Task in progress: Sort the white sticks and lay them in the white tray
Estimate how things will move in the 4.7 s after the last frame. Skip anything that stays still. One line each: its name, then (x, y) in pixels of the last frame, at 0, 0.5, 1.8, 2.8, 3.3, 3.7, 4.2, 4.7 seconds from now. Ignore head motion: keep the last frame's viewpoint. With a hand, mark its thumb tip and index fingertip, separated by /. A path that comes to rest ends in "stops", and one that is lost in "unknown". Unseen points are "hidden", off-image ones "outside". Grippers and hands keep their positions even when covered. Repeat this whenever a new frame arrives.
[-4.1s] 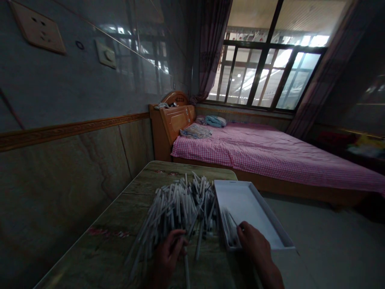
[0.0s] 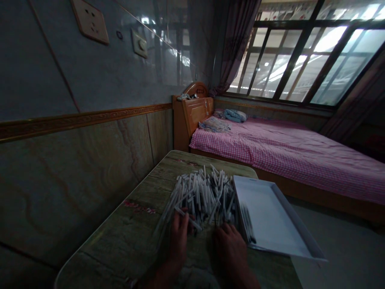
white pen-like stick: (188, 219) (188, 219) (186, 217) (187, 214) (186, 213) (188, 215) (203, 228) (196, 218)
left hand: (188, 212)/(188, 211) (188, 212)/(188, 211) (186, 210)/(186, 210) (188, 211)/(187, 210) (187, 210)/(184, 209) (191, 212)/(187, 212) (210, 233)/(207, 231) (197, 216)/(192, 215)
right hand: (219, 235)/(215, 238) (218, 236)/(212, 235) (199, 250)/(201, 253) (197, 264)/(191, 263) (215, 238)/(209, 234) (216, 236)/(207, 232) (217, 239)/(214, 222) (220, 230)/(214, 228)

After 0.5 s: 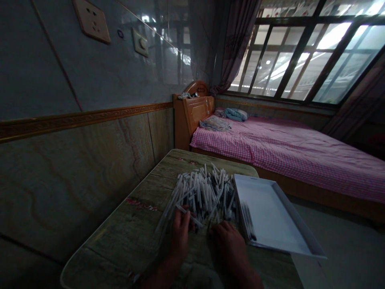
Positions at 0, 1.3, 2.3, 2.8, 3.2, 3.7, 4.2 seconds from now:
white pen-like stick: (189, 217) (187, 215) (188, 212) (187, 211) (189, 212) (204, 226) (197, 216)
left hand: (189, 210)/(189, 209) (187, 208)/(187, 208) (189, 208)/(188, 208) (188, 208)/(185, 207) (192, 210)/(188, 210) (211, 231)/(208, 229) (198, 214)/(193, 213)
right hand: (219, 234)/(213, 233) (200, 247)/(202, 250) (198, 261)/(192, 260) (216, 235)/(210, 231) (217, 234)/(208, 229) (218, 237)/(215, 219) (221, 228)/(214, 226)

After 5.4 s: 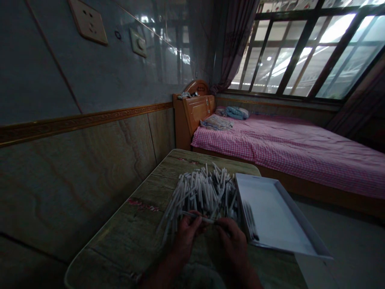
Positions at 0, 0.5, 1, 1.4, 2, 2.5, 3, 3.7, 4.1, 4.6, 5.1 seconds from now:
left hand: (202, 217)/(198, 216) (202, 218)/(199, 217) (202, 217)/(199, 217) (202, 217)/(198, 217) (201, 216)/(198, 216) (201, 216)/(198, 215) (202, 217)/(199, 217) (203, 218)/(199, 218) (204, 218)/(199, 218) (204, 219)/(200, 219) (205, 224)/(201, 224)

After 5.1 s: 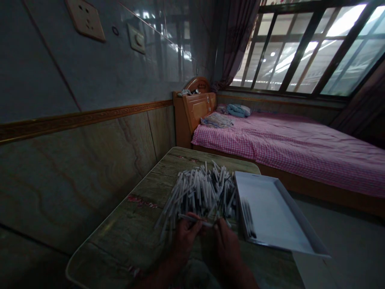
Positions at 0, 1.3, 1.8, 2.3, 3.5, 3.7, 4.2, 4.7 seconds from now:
left hand: (202, 221)/(199, 220) (203, 220)/(198, 219) (197, 218)/(195, 211) (187, 229)/(193, 226) (210, 237)/(218, 234) (218, 234)/(225, 231) (217, 231)/(219, 231) (198, 213)/(198, 214)
right hand: (217, 228)/(212, 229) (214, 225)/(209, 235) (225, 214)/(223, 227) (230, 212)/(225, 220) (236, 212)/(228, 217) (237, 211)/(231, 218) (235, 210)/(229, 215) (225, 213)/(221, 216)

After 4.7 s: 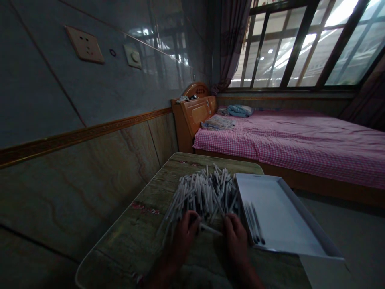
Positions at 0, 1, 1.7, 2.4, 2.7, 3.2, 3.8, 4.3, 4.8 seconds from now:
white pen-like stick: (211, 230) (201, 219) stops
white pen-like stick: hidden hidden hidden (188, 228) (189, 225) (190, 226) (185, 233) (219, 205) (257, 219)
left hand: (198, 218)/(199, 219) (166, 207)/(166, 207) (157, 204)/(155, 207) (164, 207)/(164, 207) (176, 210)/(176, 209) (180, 215)/(180, 213) (180, 216)/(179, 214) (161, 208)/(162, 205) (164, 215)/(162, 211)
right hand: (225, 217)/(222, 220) (213, 227)/(210, 227) (212, 228)/(210, 226) (207, 236)/(202, 234) (208, 235)/(203, 233) (209, 237)/(204, 233) (200, 239)/(205, 249) (226, 219)/(225, 224) (265, 222)/(264, 226)

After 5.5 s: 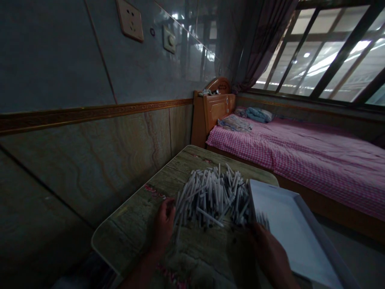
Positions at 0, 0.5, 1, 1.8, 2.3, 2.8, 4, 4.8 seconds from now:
white pen-like stick: (210, 218) (210, 218) (189, 221) (186, 216) (173, 211) (166, 207) (169, 208) (199, 235)
left hand: (175, 207)/(174, 201) (176, 208)/(176, 203) (193, 227)/(197, 223) (185, 216)/(188, 211) (168, 201)/(163, 195) (161, 201)/(159, 198) (163, 202)/(161, 199) (191, 220)/(190, 219)
right hand: (250, 232)/(246, 231) (225, 227)/(221, 228) (196, 236)/(193, 236) (218, 220)/(217, 222) (212, 233)/(210, 237) (205, 244)/(201, 243) (208, 246)/(203, 246) (213, 250)/(214, 248)

